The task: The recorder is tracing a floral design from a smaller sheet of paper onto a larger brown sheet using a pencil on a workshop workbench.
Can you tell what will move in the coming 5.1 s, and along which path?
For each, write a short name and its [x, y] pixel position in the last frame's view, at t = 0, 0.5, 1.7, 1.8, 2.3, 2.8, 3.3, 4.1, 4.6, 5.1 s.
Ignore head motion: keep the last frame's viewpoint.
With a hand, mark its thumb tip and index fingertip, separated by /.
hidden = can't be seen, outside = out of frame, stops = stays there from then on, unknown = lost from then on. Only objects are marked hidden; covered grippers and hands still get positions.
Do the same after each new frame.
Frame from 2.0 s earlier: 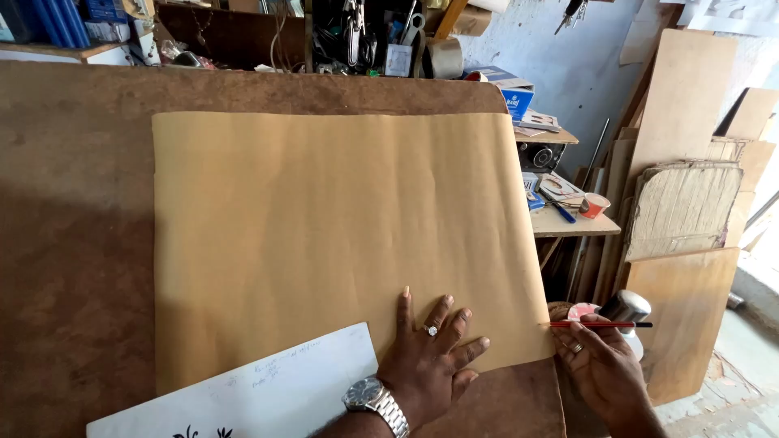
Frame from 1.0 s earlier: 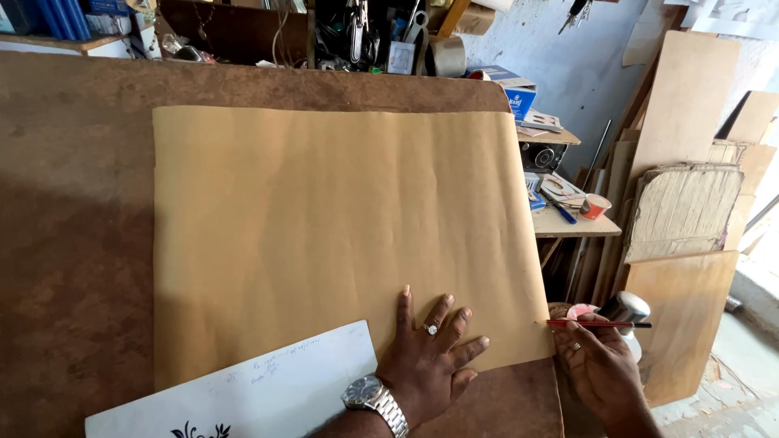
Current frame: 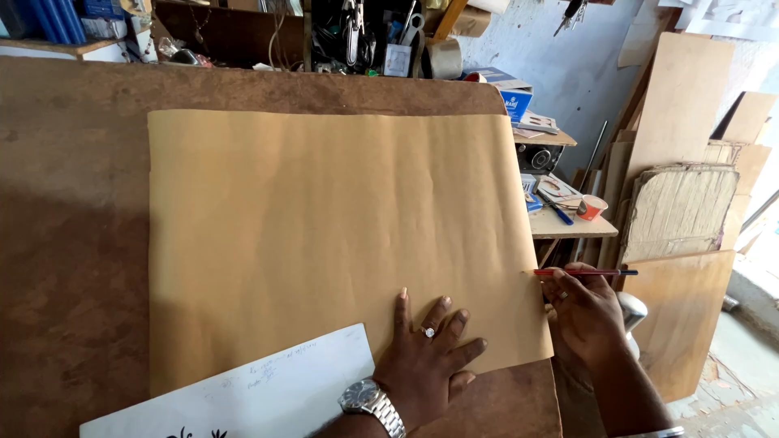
large brown paper sheet: [338, 237] [339, 237] [324, 263] [324, 263] [328, 261] stops
red pencil: [581, 273] [582, 311] [607, 326] [606, 324] [603, 320] [597, 315] [595, 310] [588, 308] stops
left hand: [472, 380]/[479, 341] [471, 380]/[480, 342] [510, 343]/[515, 303] stops
right hand: [561, 273]/[564, 268] [571, 312]/[569, 311] [587, 310]/[588, 311] [586, 309]/[590, 310] [592, 311]/[590, 307] [587, 305]/[582, 303] [586, 305]/[581, 304] [590, 306]/[585, 305] [589, 306]/[578, 304] [593, 300]/[580, 298]

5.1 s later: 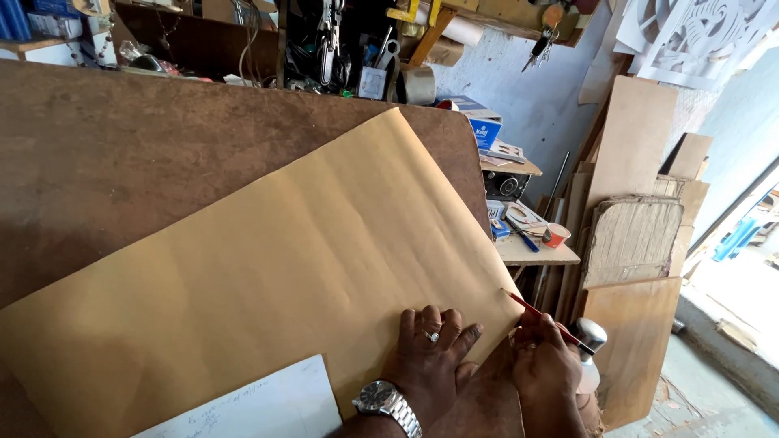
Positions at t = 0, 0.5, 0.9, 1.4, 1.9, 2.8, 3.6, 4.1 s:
large brown paper sheet: [291, 285] [291, 284] [293, 284] [296, 280] [322, 292] [318, 282] [346, 281] [359, 281]
white sheet with floral design: [265, 411] [265, 411] [265, 411] [265, 411] [265, 411] outside [198, 372] [246, 341]
red pencil: [548, 321] [544, 329] [563, 319] [513, 311] [515, 338] [436, 324] [423, 376] [417, 400]
left hand: [473, 369]/[474, 325] [475, 368]/[474, 326] [476, 372]/[477, 327] [470, 380]/[475, 335] [369, 374]/[385, 317] outside/[108, 426] [46, 414]/[44, 419] [136, 327]/[113, 312]
right hand: [552, 319]/[541, 317] [546, 328]/[539, 327] [564, 317]/[558, 315] [503, 321]/[497, 298] [492, 365]/[489, 325] [419, 380]/[408, 322] unknown

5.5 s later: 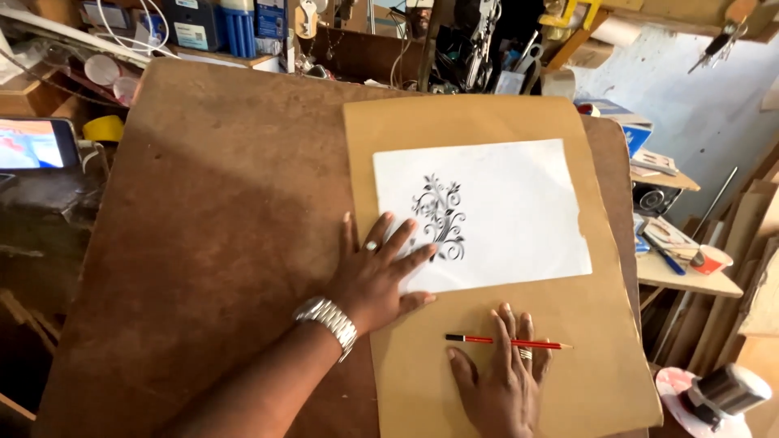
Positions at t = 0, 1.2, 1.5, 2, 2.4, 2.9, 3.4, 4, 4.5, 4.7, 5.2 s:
large brown paper sheet: [493, 292] [497, 267] [499, 264] [498, 243] stops
white sheet with floral design: [482, 215] [425, 194] [415, 192] [400, 173] stops
red pencil: [509, 342] [512, 319] [513, 318] [515, 316] [499, 329] [485, 331] [488, 328] [508, 371] [485, 398] [502, 398] [472, 418]
left hand: [430, 299]/[433, 244] [406, 285]/[368, 231] [403, 281]/[360, 238] [412, 291]/[370, 240] [414, 293]/[369, 237] [405, 277]/[372, 230] [400, 273]/[373, 230] stops
right hand: [452, 353]/[495, 313] [459, 325]/[499, 293] [461, 324]/[500, 292] [463, 319]/[499, 288] [461, 344]/[480, 306] [448, 338]/[467, 308] [451, 335]/[467, 309] [512, 384]/[492, 347] [467, 397]/[466, 387] [476, 388]/[479, 383] [451, 417]/[457, 410]

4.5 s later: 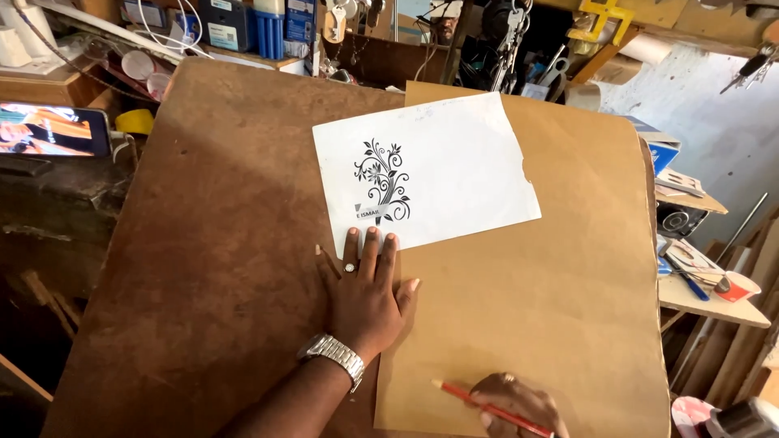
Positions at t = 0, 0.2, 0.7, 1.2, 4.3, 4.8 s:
white sheet with floral design: [427, 173] [426, 172] [425, 174] [417, 172] [413, 173] [411, 171]
red pencil: [499, 411] [516, 412] [484, 431] [485, 429] hidden hidden
right hand: [480, 410]/[480, 399] [490, 401]/[493, 396] [463, 429]/[469, 422] [465, 423]/[468, 420] unknown

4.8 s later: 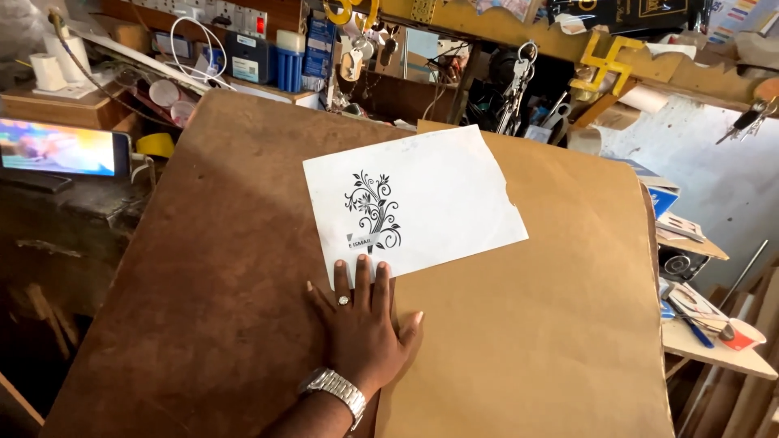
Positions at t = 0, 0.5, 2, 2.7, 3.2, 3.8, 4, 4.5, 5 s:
red pencil: hidden [520, 393] [585, 332] [582, 331] stops

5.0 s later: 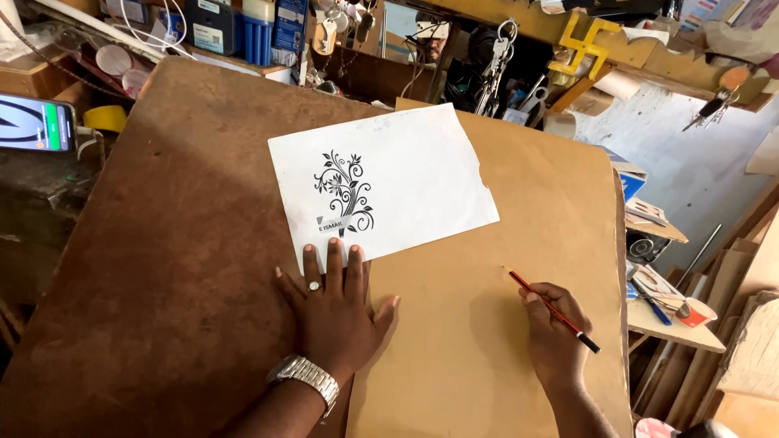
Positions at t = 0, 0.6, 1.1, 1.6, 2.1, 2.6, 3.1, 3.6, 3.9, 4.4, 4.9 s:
red pencil: [551, 309] [540, 335] [513, 365] [478, 405] [445, 434] outside outside [443, 437] [442, 437] [452, 432] [482, 401]
right hand: [535, 297]/[531, 290] [522, 321]/[518, 314] [494, 350]/[492, 342] [457, 393]/[458, 383] [435, 430]/[439, 422] outside [430, 436]/[438, 435] [429, 436]/[438, 430] [428, 436]/[437, 430] [435, 429]/[439, 420] [459, 391]/[460, 378]

